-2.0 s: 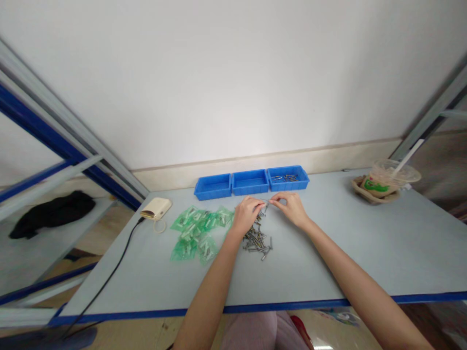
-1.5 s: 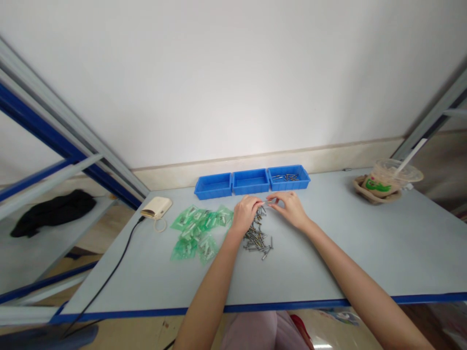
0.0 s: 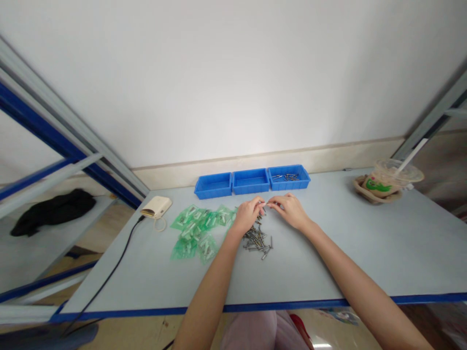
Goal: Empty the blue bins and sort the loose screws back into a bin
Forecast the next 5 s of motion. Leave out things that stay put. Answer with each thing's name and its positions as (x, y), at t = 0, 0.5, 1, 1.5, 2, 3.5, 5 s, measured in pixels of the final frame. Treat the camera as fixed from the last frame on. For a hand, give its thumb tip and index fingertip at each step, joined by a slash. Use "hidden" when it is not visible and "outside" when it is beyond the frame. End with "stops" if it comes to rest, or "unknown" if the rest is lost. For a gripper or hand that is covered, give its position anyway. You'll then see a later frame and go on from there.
small white plastic piece: (263, 203) (263, 203) (264, 202) (264, 202) (263, 202) (265, 204) (244, 191)
metal screw: (267, 204) (267, 204) (268, 203) (267, 203) (267, 202) (268, 204) (276, 176)
left hand: (265, 204)/(266, 206) (263, 202)/(264, 212) (264, 201)/(263, 214) (265, 203)/(265, 210) (264, 202)/(264, 208) (266, 203)/(265, 209) (244, 192)/(248, 205)
right hand: (268, 205)/(268, 206) (269, 205)/(267, 204) (269, 205)/(268, 206) (269, 204)/(267, 203) (268, 207)/(265, 202) (269, 205)/(267, 207) (279, 178)/(276, 179)

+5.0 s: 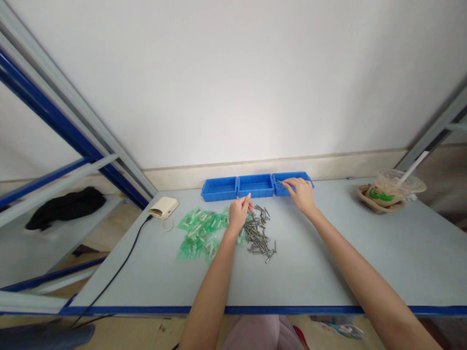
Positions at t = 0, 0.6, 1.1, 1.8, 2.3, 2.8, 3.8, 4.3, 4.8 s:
small white plastic piece: (250, 195) (254, 198) (259, 202) (267, 207) stops
left hand: (250, 196)/(253, 208) (256, 199)/(257, 211) (265, 208)/(265, 201) (268, 211)/(270, 210) (266, 208)/(267, 208) (266, 208)/(265, 215) (265, 207)/(266, 208) (266, 207)/(265, 212) (265, 206)/(265, 213)
right hand: (283, 184)/(281, 184) (270, 209)/(271, 211) (272, 208)/(272, 209) (272, 207)/(270, 209) (271, 207)/(270, 208) (270, 208)/(268, 207) (271, 207)/(268, 207) (270, 208)/(268, 208) (270, 210)/(268, 208)

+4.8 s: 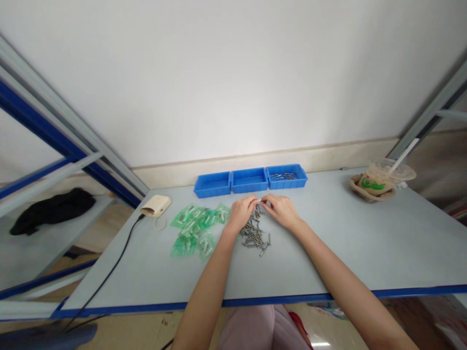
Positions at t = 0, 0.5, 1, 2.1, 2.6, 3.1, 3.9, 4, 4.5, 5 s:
small white plastic piece: (258, 201) (258, 199) (260, 199) (260, 200) (260, 200) (261, 199) (249, 193) (249, 194) (252, 196) hidden
left hand: (258, 200)/(258, 207) (259, 199)/(258, 208) (260, 200)/(258, 210) (260, 200)/(260, 208) (261, 201)/(260, 205) (261, 201)/(262, 206) (249, 194)/(249, 208) (249, 194)/(249, 208) (253, 197)/(251, 210) (261, 205)/(259, 206)
right hand: (263, 204)/(261, 202) (262, 204)/(261, 202) (264, 202)/(263, 200) (267, 201)/(263, 202) (267, 202)/(262, 202) (266, 201)/(262, 202) (285, 172)/(284, 165) (274, 186)/(270, 180) (261, 210)/(260, 211) (263, 208)/(263, 208)

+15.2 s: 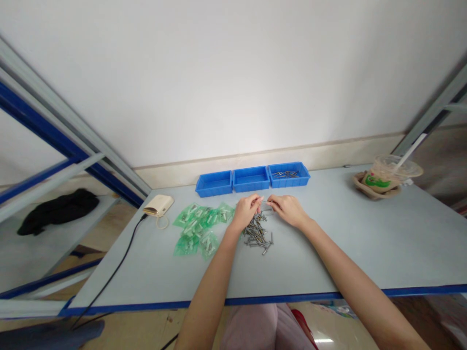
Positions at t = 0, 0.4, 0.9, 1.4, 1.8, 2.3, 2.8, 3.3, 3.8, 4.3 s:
small white plastic piece: (262, 200) (262, 200) (262, 200) (263, 201) (262, 201) (248, 193) (253, 194) (258, 201) stops
metal screw: (267, 202) (267, 201) (267, 201) (267, 202) (267, 201) (282, 177) hidden hidden hidden hidden
left hand: (262, 198)/(261, 208) (263, 198)/(262, 207) (263, 199)/(263, 207) (263, 199)/(261, 210) (263, 201)/(261, 212) (249, 193)/(250, 205) (253, 195)/(252, 208) (261, 201)/(257, 209) (260, 203)/(262, 206) (260, 202)/(262, 204)
right hand: (267, 203)/(269, 205) (268, 201)/(269, 202) (268, 202)/(268, 203) (268, 203)/(270, 207) (268, 201)/(270, 205) (283, 176)/(281, 191) (258, 211)/(259, 210) (263, 209)/(265, 210) (264, 203)/(264, 204) (266, 204)/(264, 202)

